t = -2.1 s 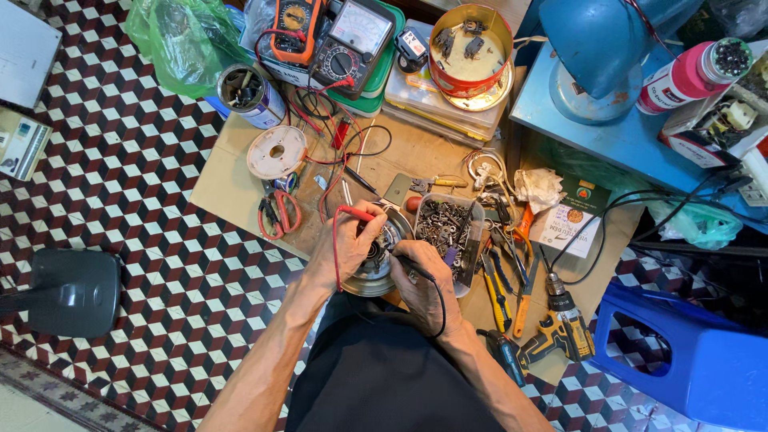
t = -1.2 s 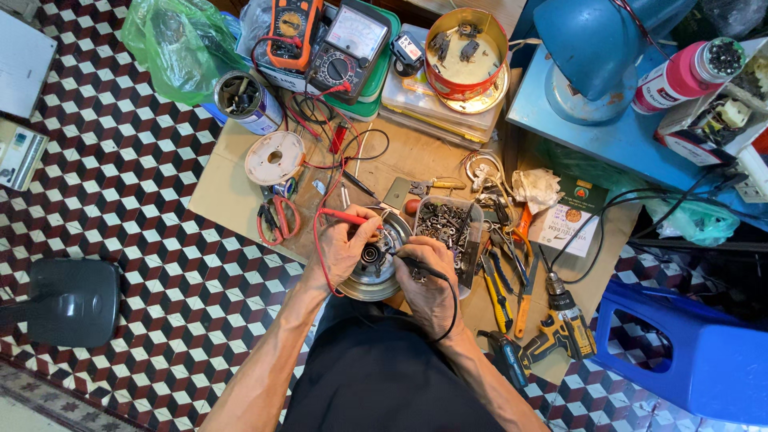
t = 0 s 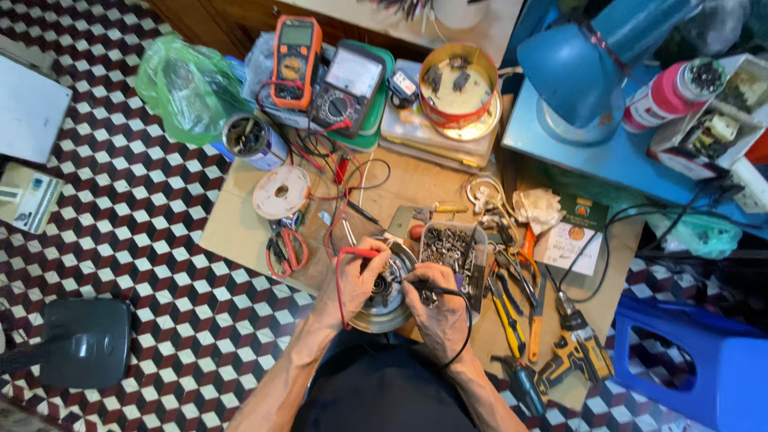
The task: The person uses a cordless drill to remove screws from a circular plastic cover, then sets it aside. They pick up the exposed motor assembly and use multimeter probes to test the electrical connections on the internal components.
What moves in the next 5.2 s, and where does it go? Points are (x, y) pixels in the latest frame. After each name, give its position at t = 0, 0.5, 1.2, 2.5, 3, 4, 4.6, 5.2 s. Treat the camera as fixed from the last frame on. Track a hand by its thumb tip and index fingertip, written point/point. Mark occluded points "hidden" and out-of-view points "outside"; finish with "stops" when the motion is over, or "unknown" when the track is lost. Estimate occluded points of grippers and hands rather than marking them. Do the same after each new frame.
red multimeter probe: (364, 252) (364, 244) (367, 229) (339, 297) stops
black multimeter probe: (430, 287) (428, 278) (431, 266) (434, 268) (440, 268) (440, 261) (421, 271) (430, 264)
left hand: (384, 256)/(382, 251) (383, 248)/(381, 245) (388, 238)/(386, 233) (366, 284)/(367, 276) stops
right hand: (406, 288)/(413, 277) (404, 280)/(411, 270) (407, 270)/(412, 261) (410, 271)/(416, 263) (415, 271)/(420, 262) (414, 265)/(419, 256) (399, 272)/(403, 262) (405, 269)/(408, 260)

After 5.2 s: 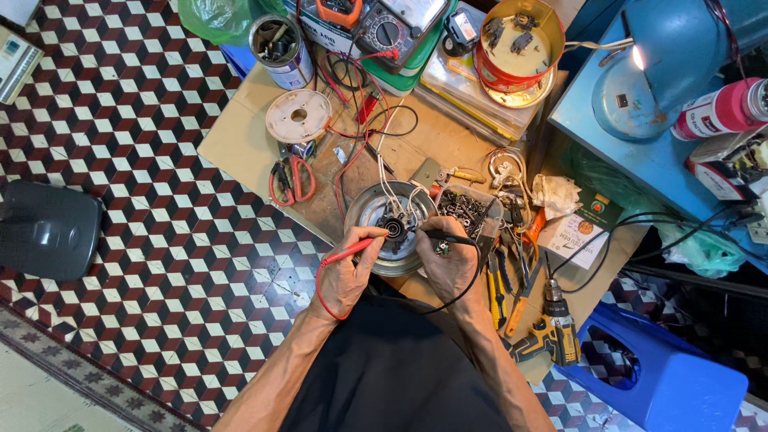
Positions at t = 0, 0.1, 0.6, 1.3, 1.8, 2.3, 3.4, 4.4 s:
red multimeter probe: (352, 250) (352, 250) (353, 250) (355, 245) (356, 242) (358, 239) (303, 230) (355, 169)
black multimeter probe: (445, 236) (450, 240) (443, 252) (441, 250) (442, 247) (441, 246) (473, 262) hidden
left hand: (379, 244)/(381, 233) (379, 245)/(382, 233) (379, 244)/(381, 232) (381, 242)/(383, 230) (381, 239)/(383, 229) (380, 240)/(383, 230) (340, 228)/(342, 218) (334, 199)/(360, 156)
right hand: (419, 235)/(424, 227) (421, 237)/(426, 229) (417, 249)/(423, 241) (413, 246)/(420, 236) (414, 243)/(421, 234) (415, 241)/(422, 234) (441, 246)/(446, 238) (461, 294)/(470, 283)

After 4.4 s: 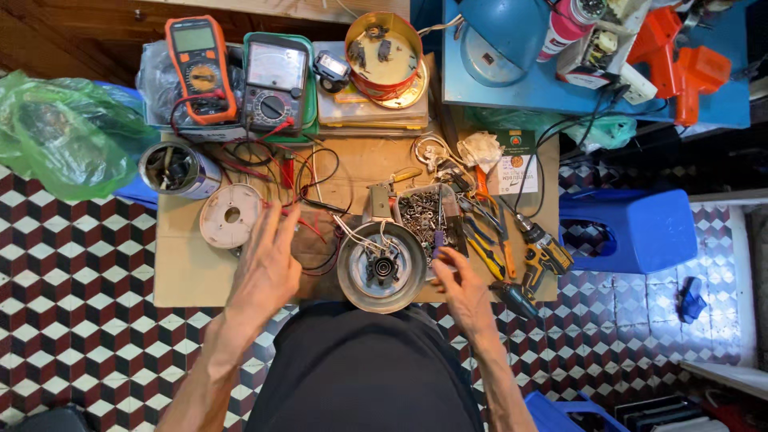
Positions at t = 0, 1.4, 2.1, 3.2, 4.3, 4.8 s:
red multimeter probe: (292, 216) hidden hidden (286, 173) stops
round metal appliance body with exposed wiring: (382, 266) (387, 198) (381, 200) (431, 245) (364, 259) (353, 247)
left hand: (292, 254)/(291, 205) (359, 192)/(358, 190) (359, 188)/(357, 187) (345, 264)/(348, 231) (358, 272)/(349, 243) (355, 257)/(331, 234)
right hand: (441, 261)/(442, 248) (405, 211)/(396, 214) (404, 205)/(398, 207) (482, 253)/(478, 245) (400, 263)/(400, 247) (480, 279)/(486, 261)

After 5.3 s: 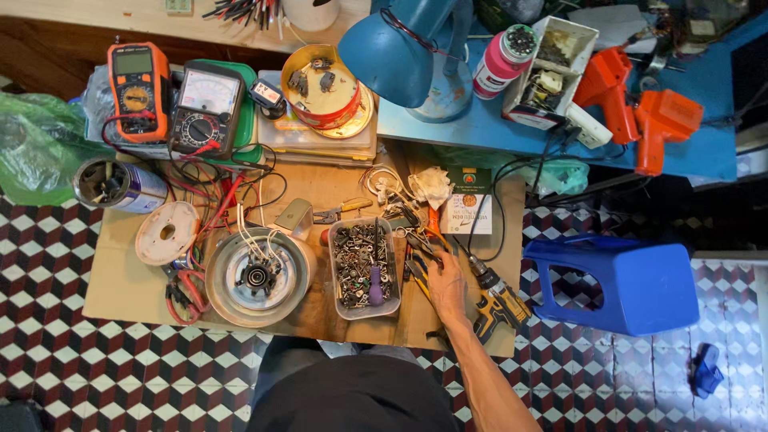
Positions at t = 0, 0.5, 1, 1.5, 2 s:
round metal appliance body with exposed wiring: (257, 277) (257, 277) (257, 277) (255, 261) (278, 264)
long-nose pliers with yellow-orange handles: (434, 240) (432, 226) (455, 198) (342, 262) (349, 257)
left hand: outside outside (217, 278)/(196, 260) (234, 225)/(239, 217) (253, 231)/(263, 220)
right hand: (430, 252)/(434, 243) (427, 225)/(430, 220) (480, 232)/(483, 216) (358, 275)/(347, 250) (374, 280)/(367, 229)

